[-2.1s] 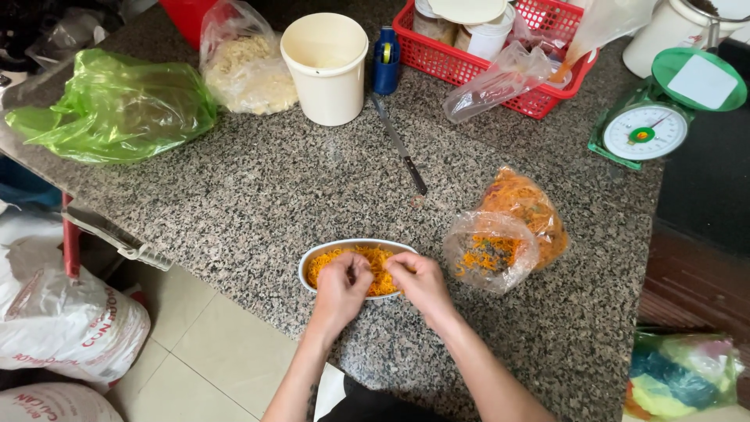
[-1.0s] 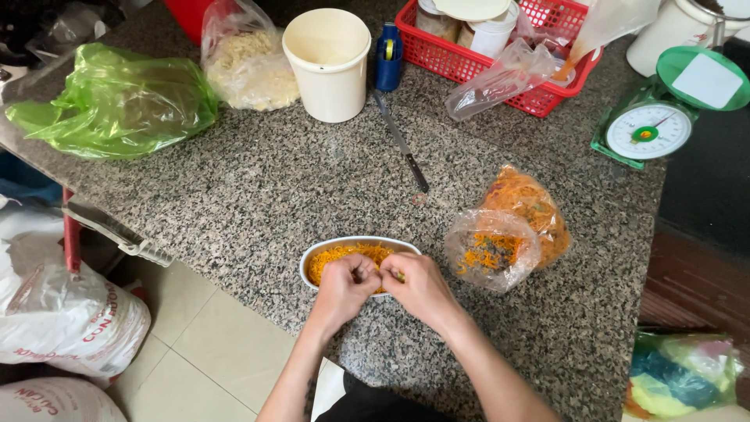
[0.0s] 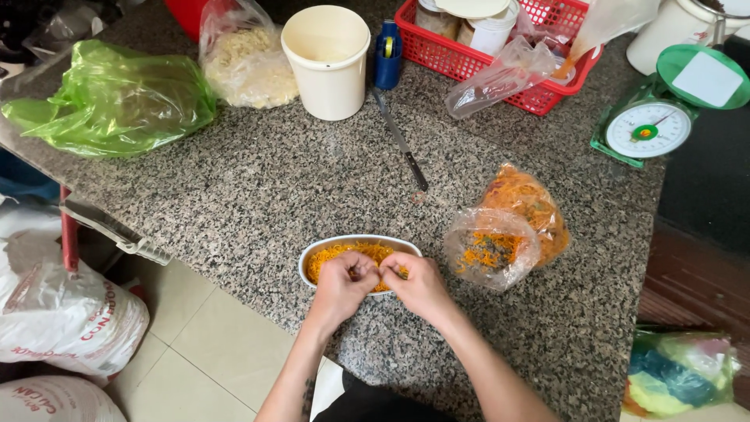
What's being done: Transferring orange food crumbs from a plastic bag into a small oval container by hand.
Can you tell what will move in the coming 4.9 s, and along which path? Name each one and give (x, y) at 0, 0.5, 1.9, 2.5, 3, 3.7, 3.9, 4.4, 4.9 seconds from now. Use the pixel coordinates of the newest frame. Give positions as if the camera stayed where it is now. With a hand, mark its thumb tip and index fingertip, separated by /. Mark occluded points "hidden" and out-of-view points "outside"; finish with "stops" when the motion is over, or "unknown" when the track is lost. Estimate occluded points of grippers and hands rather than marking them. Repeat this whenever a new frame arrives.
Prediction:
clump of orange shredded food: (381, 272) (382, 274) (393, 268) (394, 271) (385, 267) (400, 261) (387, 265) (378, 261) (392, 260)
left hand: (376, 279)/(375, 277) (377, 281)/(373, 281) (372, 269)/(373, 269) (385, 267)/(385, 268) (381, 268)/(380, 269) (363, 263)/(364, 264) (367, 269)/(368, 270) (376, 268)/(376, 265) (376, 272)/(375, 268)
right hand: (382, 272)/(378, 272) (385, 273)/(379, 273) (396, 256)/(388, 262) (391, 247)/(384, 255) (388, 258)/(379, 257) (402, 250)/(394, 245) (389, 251)/(383, 252) (383, 258)/(377, 257) (389, 252)/(384, 254)

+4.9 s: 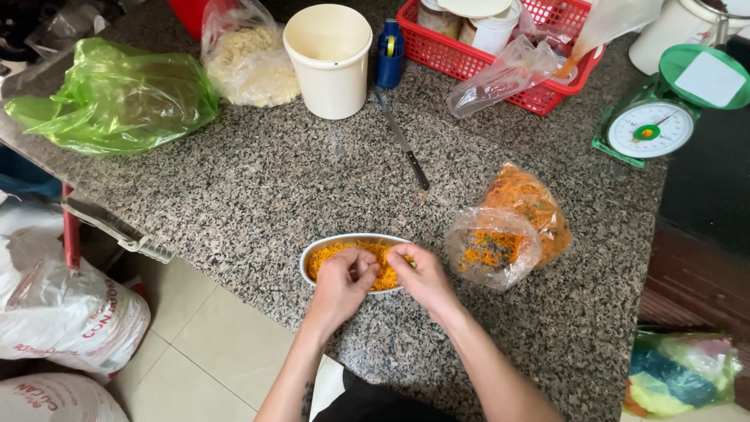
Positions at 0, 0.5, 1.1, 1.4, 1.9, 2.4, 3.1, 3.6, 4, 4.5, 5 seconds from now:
clump of orange shredded food: (393, 260) (387, 270) (387, 265) (410, 254) (385, 262) (392, 261) (387, 262) (379, 262) (381, 264) (395, 267) (397, 262)
right hand: (390, 252)/(385, 254) (382, 271)/(377, 274) (384, 268)/(384, 268) (399, 256)/(395, 253) (391, 265)/(386, 262) (389, 258)/(383, 259) (390, 262)/(383, 261) (382, 261)/(383, 261) (382, 260)/(377, 261) (400, 241)/(383, 255) (403, 243)/(393, 240)

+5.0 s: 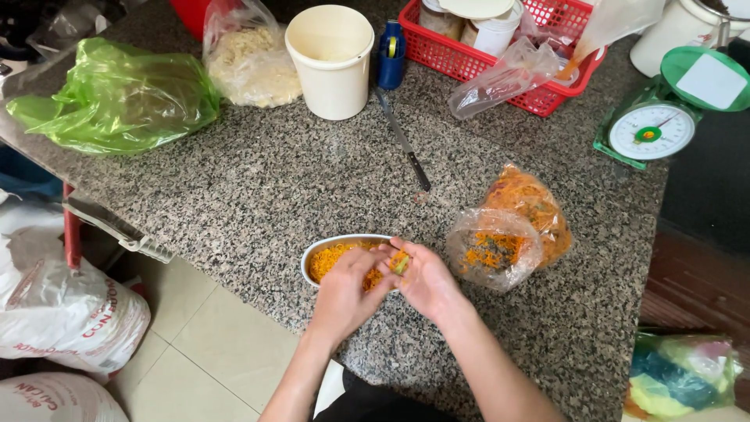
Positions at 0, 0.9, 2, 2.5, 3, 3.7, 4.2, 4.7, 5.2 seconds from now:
clump of orange shredded food: (398, 263) (390, 266) (394, 266) (416, 267) (420, 281) (376, 261) (373, 255) stops
left hand: (389, 275)/(389, 266) (361, 258)/(361, 257) (350, 253)/(355, 251) (364, 296)/(362, 299) (379, 306)/(374, 308) (367, 262)/(370, 259) (368, 257)/(371, 260) (371, 257)/(376, 257) (358, 262)/(357, 267)
right hand: (404, 244)/(394, 240) (388, 256)/(384, 265) (384, 255)/(385, 261) (411, 248)/(402, 248) (408, 267)/(405, 254) (372, 264)/(374, 251) (377, 258)/(376, 249) (382, 250)/(377, 255) (382, 251)/(380, 251)

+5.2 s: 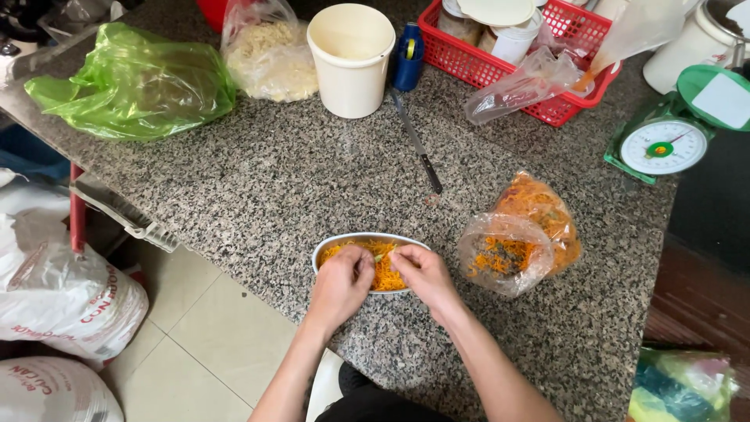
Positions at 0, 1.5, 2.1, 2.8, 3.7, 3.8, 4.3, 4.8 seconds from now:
left hand: (369, 266)/(367, 270) (375, 261)/(379, 257) (380, 264)/(382, 259) (376, 265)/(382, 261) (378, 269)/(381, 267) (377, 269)/(379, 268) (371, 265)/(375, 266) (384, 266)/(378, 251)
right hand: (393, 256)/(390, 256) (389, 257)/(385, 260) (385, 273)/(383, 270) (391, 259)/(387, 256) (393, 265)/(389, 260) (392, 269)/(389, 262) (385, 266)/(381, 263) (398, 259)/(393, 256)

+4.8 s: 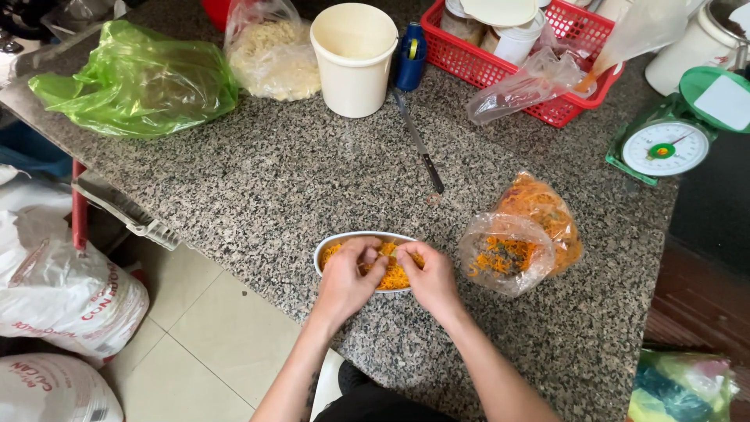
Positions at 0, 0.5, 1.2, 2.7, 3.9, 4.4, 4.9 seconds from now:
left hand: (386, 263)/(380, 248) (381, 268)/(384, 267) (384, 271)/(388, 267) (388, 264)/(390, 261) (379, 256)/(381, 258) (374, 253)/(378, 260) (390, 254)/(398, 259)
right hand: (400, 257)/(395, 253) (404, 252)/(399, 252) (393, 254)/(389, 247) (409, 243)/(389, 238) (393, 249)/(390, 260) (384, 258)/(382, 254) (391, 256)/(386, 260)

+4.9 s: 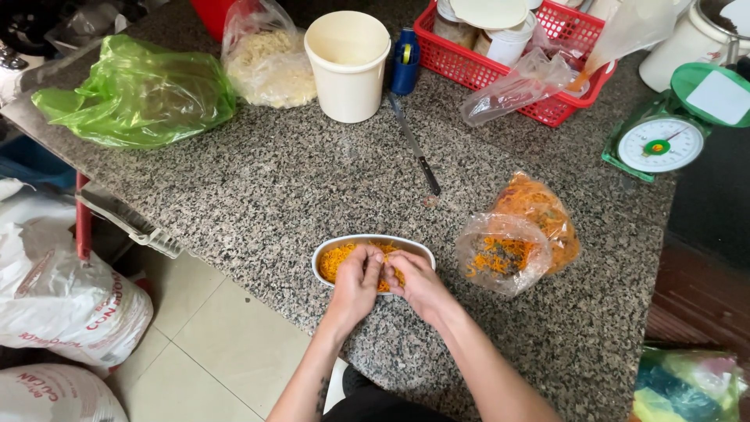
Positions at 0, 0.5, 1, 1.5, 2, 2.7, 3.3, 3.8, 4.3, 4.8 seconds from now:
clump of orange shredded food: (390, 272) (383, 261) (385, 264) (382, 265) (385, 264) (382, 271) (401, 266) (391, 257) (393, 267) (384, 258)
left hand: (385, 257)/(393, 262) (379, 262)/(385, 260) (366, 253)/(370, 257) (379, 268)/(379, 268) (361, 262)/(363, 261) (375, 267)/(376, 268) (365, 263)/(370, 261) (380, 261)/(382, 260) (373, 253)/(375, 257) (376, 261)/(377, 260)
right hand: (388, 258)/(383, 263) (386, 260)/(380, 264) (391, 256)/(383, 255) (386, 258)/(380, 260) (389, 257)/(380, 263) (388, 266)/(378, 268) (404, 244)/(390, 247) (394, 249)/(381, 239) (393, 245)/(385, 250) (387, 256)/(383, 255)

